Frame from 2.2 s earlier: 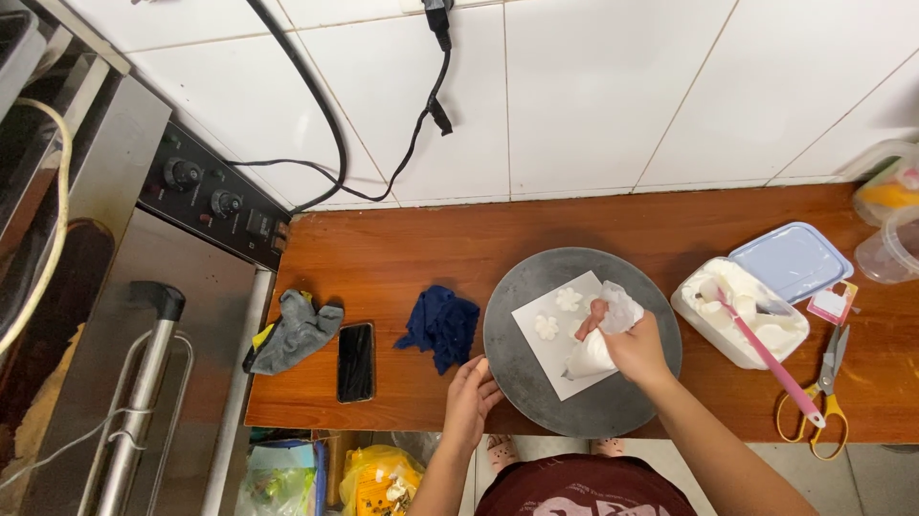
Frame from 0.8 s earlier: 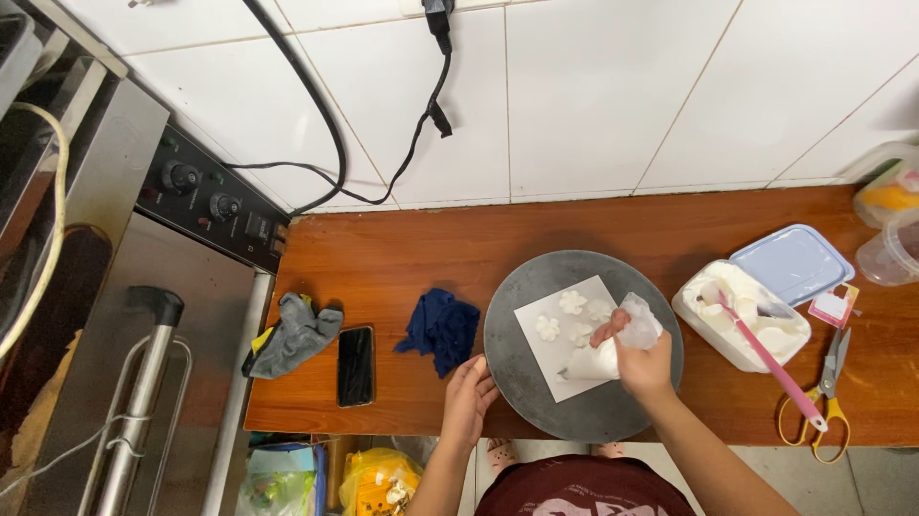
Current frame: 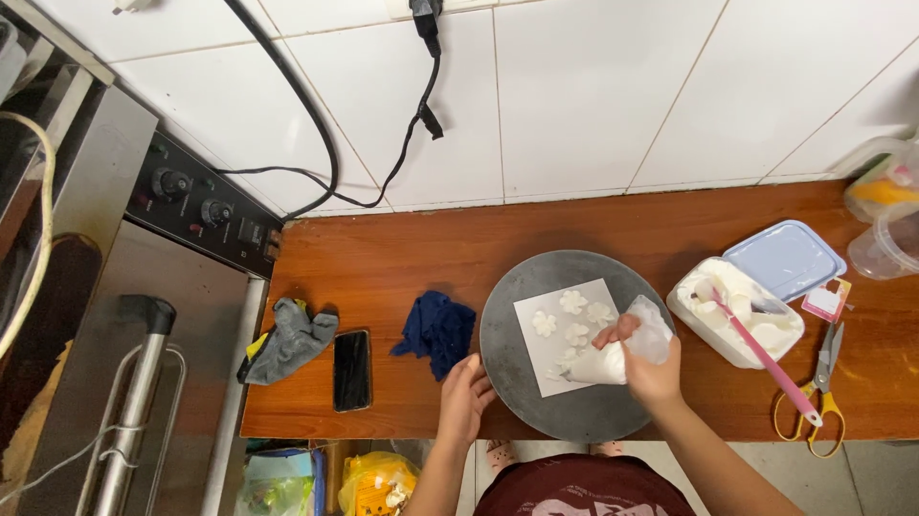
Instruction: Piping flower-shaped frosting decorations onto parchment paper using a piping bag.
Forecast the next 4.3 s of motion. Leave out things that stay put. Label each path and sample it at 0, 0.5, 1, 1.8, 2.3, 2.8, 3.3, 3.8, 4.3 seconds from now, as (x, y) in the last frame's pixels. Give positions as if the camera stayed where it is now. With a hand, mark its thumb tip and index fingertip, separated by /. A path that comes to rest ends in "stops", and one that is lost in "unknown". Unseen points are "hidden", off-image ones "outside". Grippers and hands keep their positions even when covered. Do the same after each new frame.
white frosting piping bag: (615, 358) (586, 345) (583, 340) (601, 352) (638, 325) (587, 296) (579, 303) (589, 302) (590, 311)
right hand: (613, 347)/(623, 338) (572, 343)/(575, 337) (563, 338)/(563, 331) (596, 327)/(596, 330) (669, 280)/(654, 301) (585, 263)/(579, 277) (583, 280)/(574, 272) (593, 264)/(579, 291) (611, 275)/(603, 277)

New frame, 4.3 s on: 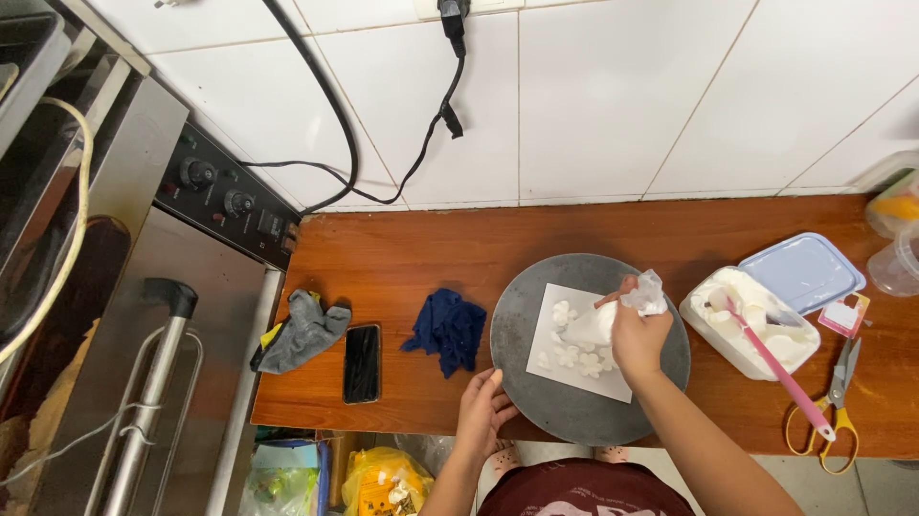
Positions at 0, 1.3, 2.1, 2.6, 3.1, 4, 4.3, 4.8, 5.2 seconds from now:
white frosting piping bag: (605, 318) (609, 319) (636, 334) (665, 311) (675, 306) (672, 316) (673, 318) (683, 325) (684, 314)
right hand: (627, 282)/(618, 285) (641, 280)/(631, 284) (680, 299)/(667, 301) (706, 269)/(692, 281) (696, 272)/(697, 273) (686, 273)/(681, 284) (691, 289)/(698, 283) (733, 286)/(716, 293) (722, 274)/(712, 278)

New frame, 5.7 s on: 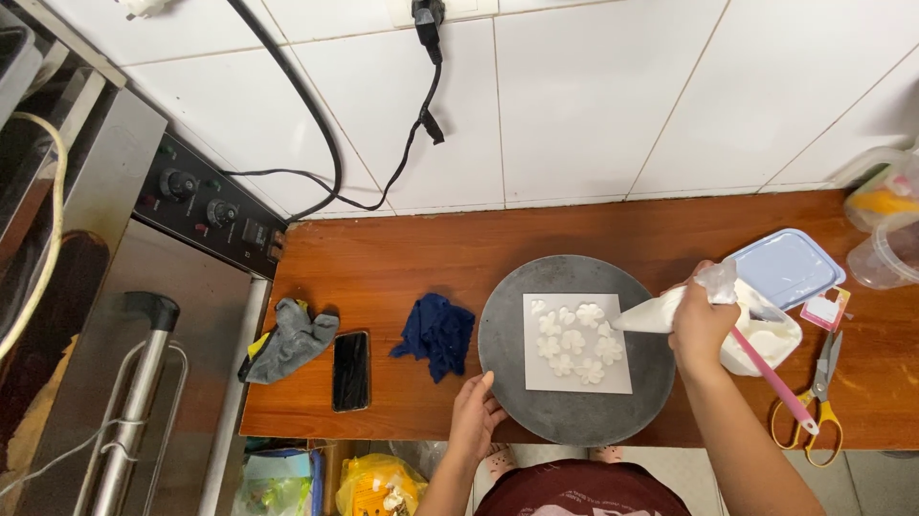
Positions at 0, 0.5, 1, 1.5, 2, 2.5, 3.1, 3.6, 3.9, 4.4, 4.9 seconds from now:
white frosting piping bag: (666, 310) (669, 310) (685, 310) (619, 316) (566, 307) (559, 288) (556, 287) (563, 289) (566, 291) (564, 285) (563, 284)
left hand: (486, 377)/(495, 374) (491, 384)/(501, 384) (491, 386)/(506, 392) (483, 376)/(495, 371) stops
right hand: (698, 279)/(693, 268) (709, 287)/(709, 273) (734, 288)/(737, 272) (641, 269)/(631, 289) (561, 274)/(558, 284) (560, 259)/(558, 258) (556, 264)/(554, 260) (569, 258)/(567, 255) (580, 243)/(571, 255) (576, 234)/(568, 244) (573, 239)/(568, 243)

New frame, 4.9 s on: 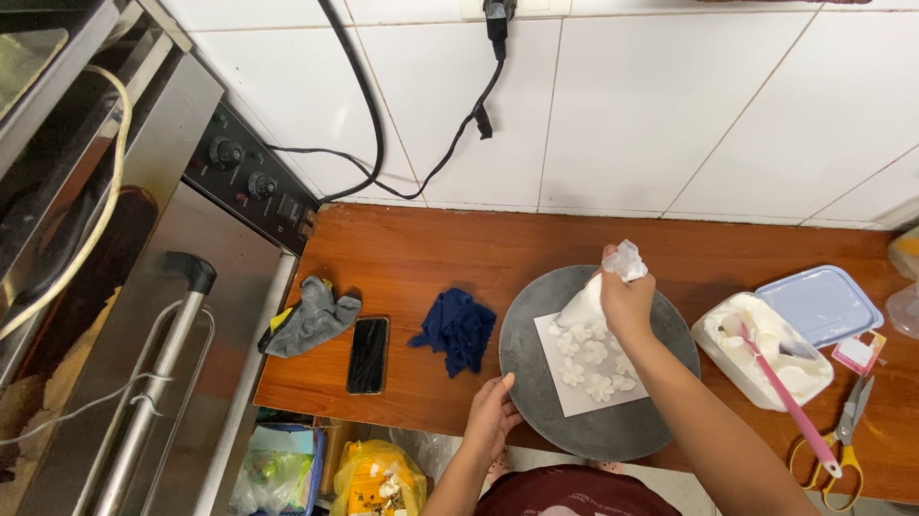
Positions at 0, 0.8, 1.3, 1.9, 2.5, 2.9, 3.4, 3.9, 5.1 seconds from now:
white frosting piping bag: (592, 298) (620, 309) (674, 306) (589, 310) (588, 296) (588, 296) (596, 303) (598, 295) (605, 303)
left hand: (506, 379)/(518, 377) (503, 377)/(518, 378) (490, 368)/(508, 370) (498, 383)/(518, 381) stops
right hand: (608, 255)/(601, 258) (659, 279)/(659, 270) (737, 268)/(711, 283) (604, 266)/(598, 278) (596, 272)/(592, 264) (595, 273)/(592, 263) (620, 258)/(608, 267) (623, 250)/(615, 257) (635, 273)/(633, 266)

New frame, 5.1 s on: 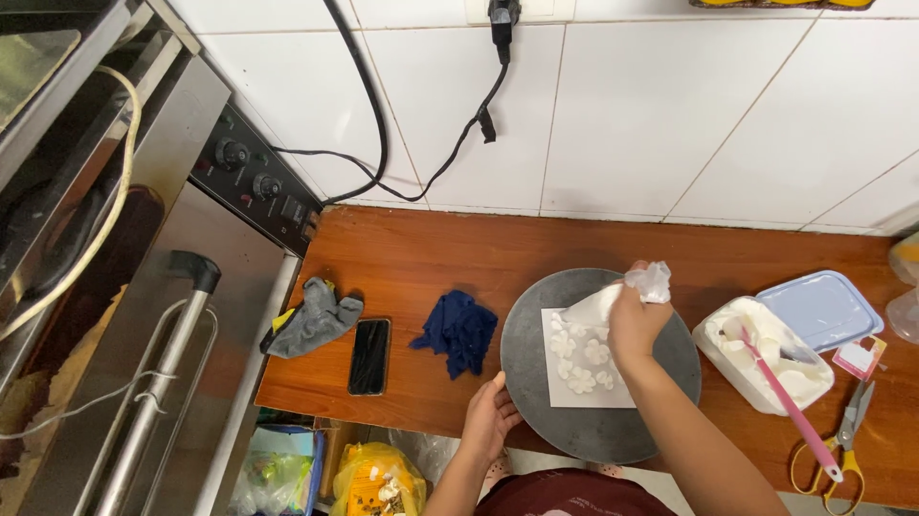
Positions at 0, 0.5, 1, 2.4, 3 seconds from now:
white frosting piping bag: (603, 304) (702, 308) (747, 336) (626, 333) (626, 338)
left hand: (498, 377)/(516, 378) (488, 367)/(503, 363) (489, 371)/(514, 380) stops
right hand: (633, 274)/(631, 268) (757, 293)/(754, 285) (856, 328)/(804, 325) (624, 314)/(616, 315) (624, 320)/(620, 322)

